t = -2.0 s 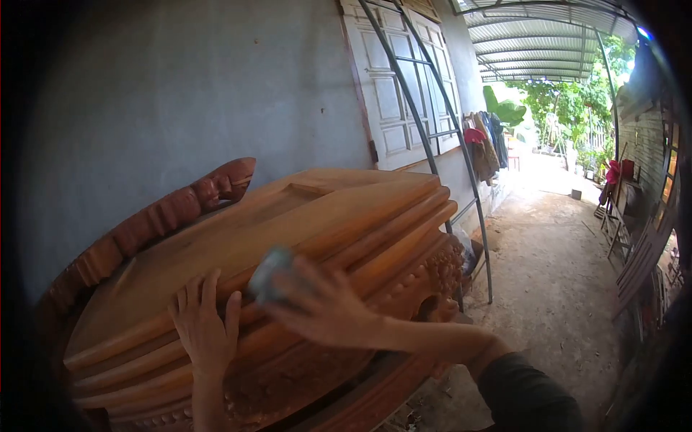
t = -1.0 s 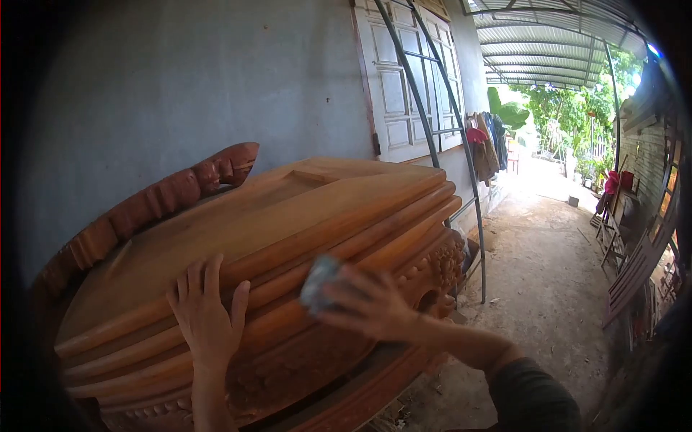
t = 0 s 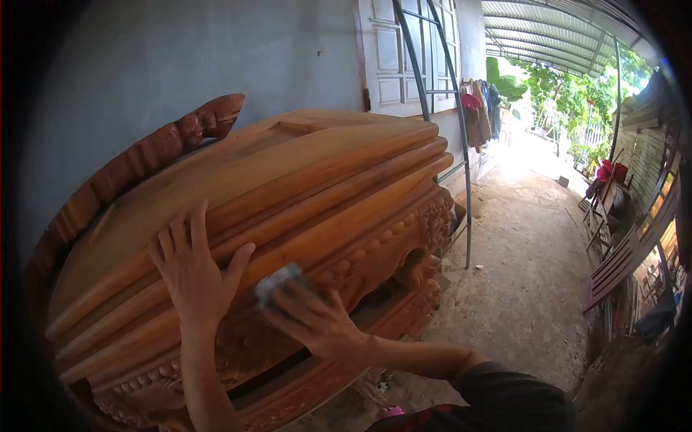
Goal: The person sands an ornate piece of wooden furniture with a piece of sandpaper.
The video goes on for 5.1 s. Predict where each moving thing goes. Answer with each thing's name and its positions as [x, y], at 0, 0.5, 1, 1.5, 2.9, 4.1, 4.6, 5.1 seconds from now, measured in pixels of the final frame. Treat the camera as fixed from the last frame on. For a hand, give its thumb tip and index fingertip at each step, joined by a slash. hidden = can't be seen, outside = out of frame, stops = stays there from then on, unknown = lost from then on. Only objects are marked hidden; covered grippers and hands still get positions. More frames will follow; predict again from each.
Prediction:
folded grey sandpaper: [279, 285] [448, 187] [253, 269] [439, 136] [295, 230] [478, 147] [300, 234] [294, 267]
left hand: [248, 244]/[200, 203] [252, 241]/[206, 202] [226, 233]/[202, 204] [252, 241]/[209, 201] [245, 249]/[207, 205] [237, 247]/[204, 207] [227, 247]/[200, 215] [219, 248]/[199, 223]
right hand: [302, 317]/[282, 297] [461, 197]/[449, 191] [295, 282]/[270, 274] [426, 156]/[429, 137] [311, 228]/[294, 205] [485, 156]/[485, 141] [314, 236]/[295, 218] [294, 265]/[278, 246]

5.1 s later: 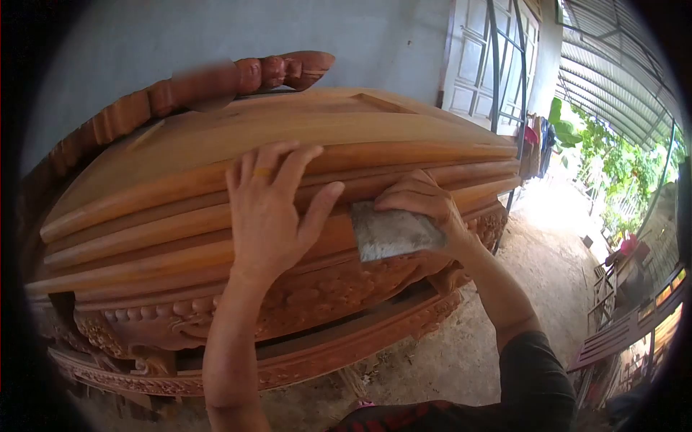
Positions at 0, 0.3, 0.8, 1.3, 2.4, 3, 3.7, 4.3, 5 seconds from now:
folded grey sandpaper: [393, 231] [499, 184] [478, 177] [454, 183] [470, 249] [452, 248] [399, 265] [297, 426] hidden
left hand: [333, 187]/[315, 152] [336, 186]/[318, 154] [346, 193]/[338, 156] [353, 226]/[330, 178] [378, 262]/[369, 230] [395, 270]/[404, 242] [320, 305]/[314, 267] unknown
right hand: [392, 229]/[385, 206] [493, 189]/[495, 174] [489, 185]/[491, 167] [469, 194]/[466, 173] [471, 263]/[483, 247] [440, 263]/[446, 245] [394, 276]/[410, 252] [298, 428]/[298, 419] outside

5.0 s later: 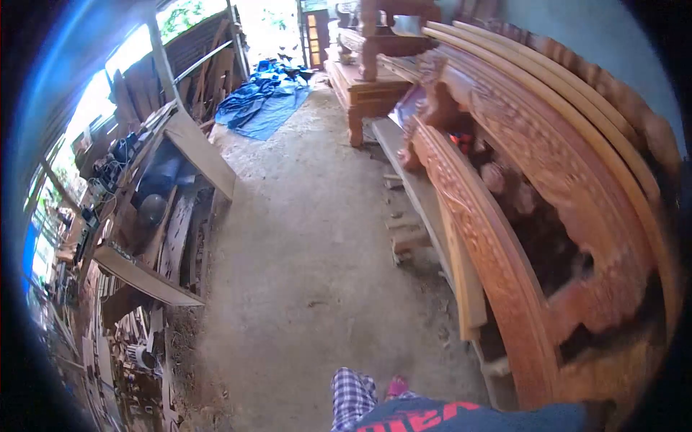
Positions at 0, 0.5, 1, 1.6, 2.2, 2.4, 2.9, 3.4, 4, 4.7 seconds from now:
folded grey sandpaper: [430, 247] [334, 80] [360, 103] [349, 128] [341, 73] [342, 73] [341, 69] [344, 71] [347, 65] [347, 71]
left hand: [326, 428]/[321, 424] [223, 112]/[222, 106] [281, 148]/[280, 149] [271, 153]/[269, 160] [303, 94]/[301, 96] [295, 124]/[291, 130] [300, 97]/[298, 101] [312, 96]/[311, 100] [299, 111]/[296, 115] [348, 67]/[350, 65]
right hand: [459, 402]/[460, 405] [336, 78]/[342, 82] [357, 98]/[363, 103] [348, 127]/[352, 127] [340, 75]/[342, 70] [344, 75]/[343, 69] [340, 72]/[343, 66] [341, 73]/[347, 70] [345, 65]/[350, 63] [346, 74]/[351, 69]

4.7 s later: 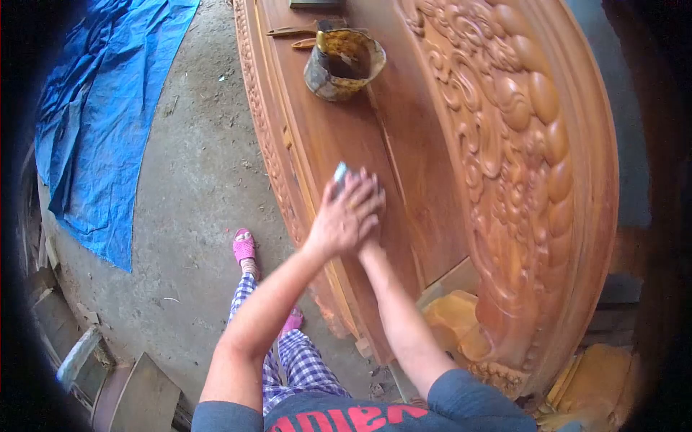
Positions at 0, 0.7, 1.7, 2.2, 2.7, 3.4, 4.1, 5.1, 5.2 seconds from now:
folded grey sandpaper: [341, 176] [380, 285] [354, 144] [403, 282] [372, 201] [268, 134] outside outside outside
left hand: [374, 219]/[382, 193] [396, 321]/[407, 298] [303, 289]/[311, 258] [163, 302]/[153, 295] [238, 265]/[229, 250] [76, 98]/[75, 95] [131, 85]/[130, 91] outside outside
right hand: [338, 204]/[365, 176] [362, 291]/[387, 268] [338, 153]/[371, 143] [389, 284]/[417, 283] [347, 221]/[387, 196] [271, 156]/[285, 126] outside outside outside

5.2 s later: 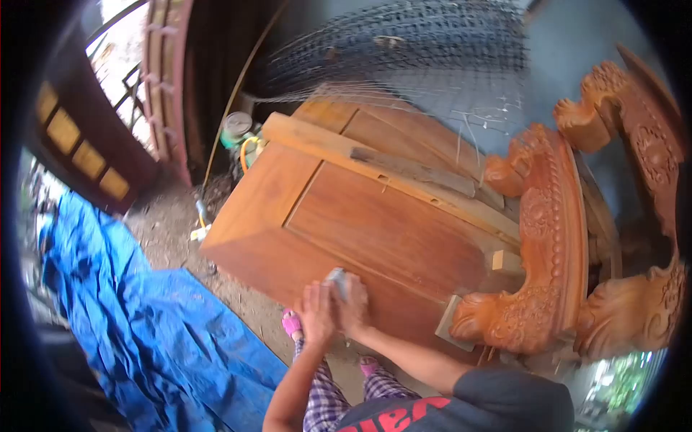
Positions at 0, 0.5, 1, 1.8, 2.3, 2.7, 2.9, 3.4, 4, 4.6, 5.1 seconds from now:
folded grey sandpaper: [337, 282] [330, 260] [417, 317] [282, 242] [429, 240] [412, 220] [437, 242] [443, 256] [377, 225] [420, 218] [484, 257]
left hand: [330, 306]/[325, 285] [323, 278]/[317, 261] [420, 340]/[426, 322] [293, 304]/[278, 284] [308, 258]/[288, 240] [305, 258]/[288, 239] [306, 258]/[288, 239] [309, 290]/[298, 268] [370, 247]/[378, 224] [312, 239]/[303, 211] [304, 245]/[297, 218]
right hand: [333, 300]/[332, 280] [330, 281]/[328, 258] [405, 345]/[419, 322] [281, 264]/[279, 240] [414, 241]/[432, 235] [400, 230]/[413, 214] [425, 242]/[441, 237] [432, 262]/[446, 250] [377, 250]/[380, 235] [409, 224]/[424, 218] [475, 257]/[488, 257]

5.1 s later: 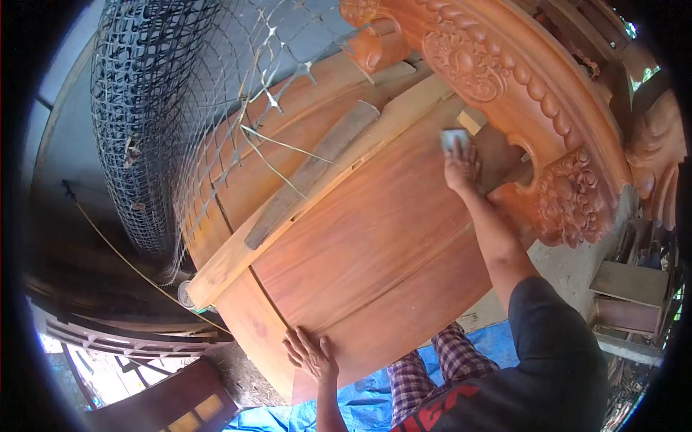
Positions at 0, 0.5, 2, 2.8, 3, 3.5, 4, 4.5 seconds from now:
folded grey sandpaper: [454, 141] [446, 207] [463, 263] [238, 309] [270, 381] [268, 394] [274, 377] [259, 353]
left hand: [324, 338]/[295, 330] [326, 334]/[295, 328] [458, 314]/[446, 295] [309, 392]/[286, 402] [306, 390]/[285, 401] [310, 391]/[287, 402] [315, 409]/[300, 417] [368, 403]/[354, 407]
right hand: [447, 152]/[457, 135] [439, 227]/[449, 202] [477, 275]/[471, 256] [257, 327]/[240, 324] [286, 381]/[274, 388] [276, 388]/[267, 395] [291, 378]/[280, 386] [279, 359]/[268, 357]

